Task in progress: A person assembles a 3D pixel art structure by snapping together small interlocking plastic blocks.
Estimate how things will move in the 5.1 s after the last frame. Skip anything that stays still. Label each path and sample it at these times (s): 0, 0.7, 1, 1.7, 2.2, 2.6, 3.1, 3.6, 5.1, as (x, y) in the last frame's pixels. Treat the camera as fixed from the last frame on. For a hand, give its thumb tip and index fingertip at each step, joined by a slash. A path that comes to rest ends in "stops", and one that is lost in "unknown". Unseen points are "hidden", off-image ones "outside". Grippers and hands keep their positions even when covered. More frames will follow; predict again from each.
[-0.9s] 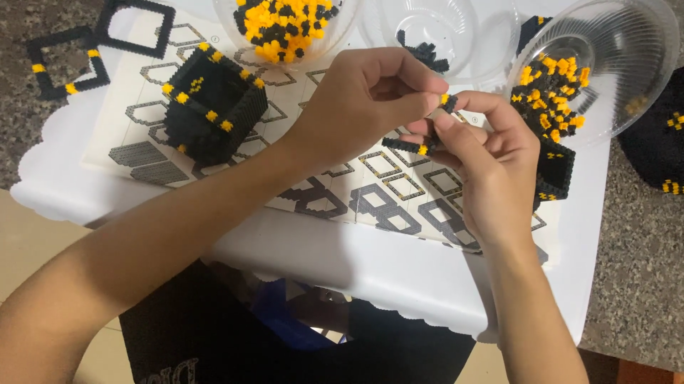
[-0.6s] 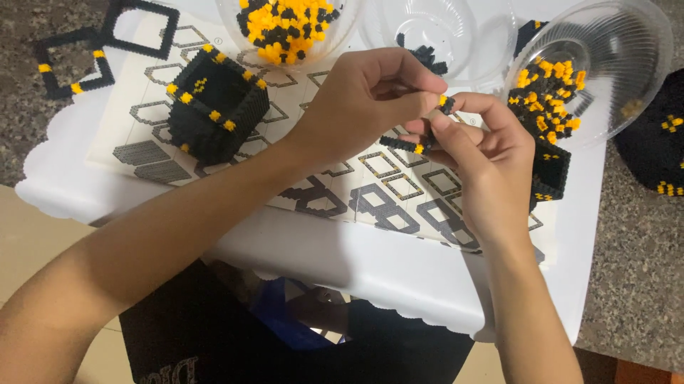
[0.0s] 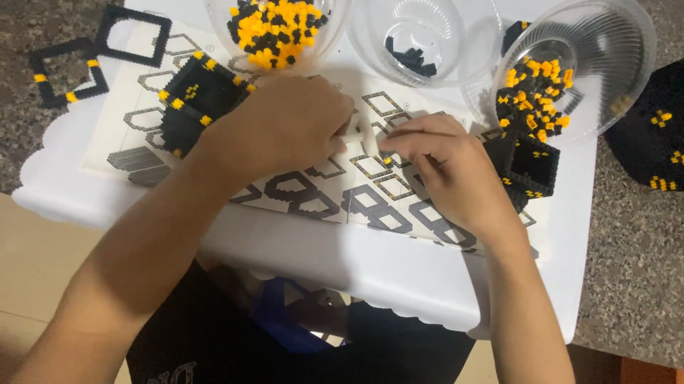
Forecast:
small white plastic hammer: (366, 132) (437, 119) (435, 119) (399, 163) (381, 160) (393, 138) (409, 115) (413, 160) (391, 112)
left hand: (340, 145)/(321, 143) (412, 125)/(399, 133) (414, 124)/(386, 121) (383, 163)/(356, 157) (373, 163)/(349, 154) (383, 143)/(355, 139) (397, 121)/(367, 122) (396, 164)/(363, 153) (372, 110)/(375, 106)
right hand: (424, 156)/(380, 149) (412, 138)/(404, 122) (410, 126)/(403, 115) (425, 159)/(398, 128) (419, 157)/(394, 129) (428, 161)/(393, 135) (425, 157)/(404, 157) (433, 162)/(394, 136) (408, 149)/(393, 135)

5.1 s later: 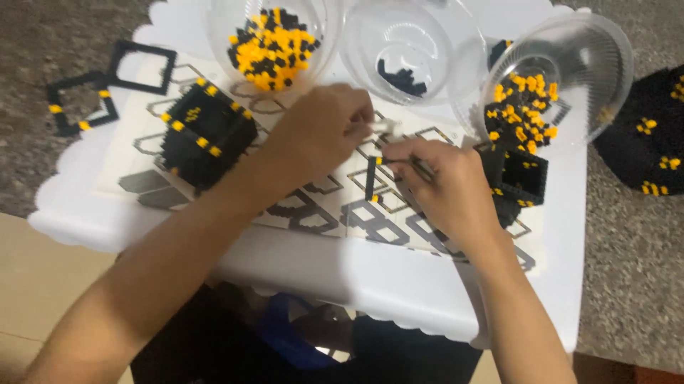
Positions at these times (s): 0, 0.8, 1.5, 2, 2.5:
partly built black and yellow block frame: (381, 174) (393, 142) (429, 117) stops
small white plastic hammer: (383, 128) (389, 124) (395, 120) (395, 120) hidden
left hand: (364, 127)/(367, 123) (363, 106)/(395, 94) (383, 125)/(383, 118) (388, 127)/(392, 95) (411, 132)/(390, 100)
right hand: (399, 163)/(384, 150) (418, 137)/(410, 127) (447, 125)/(445, 94) stops

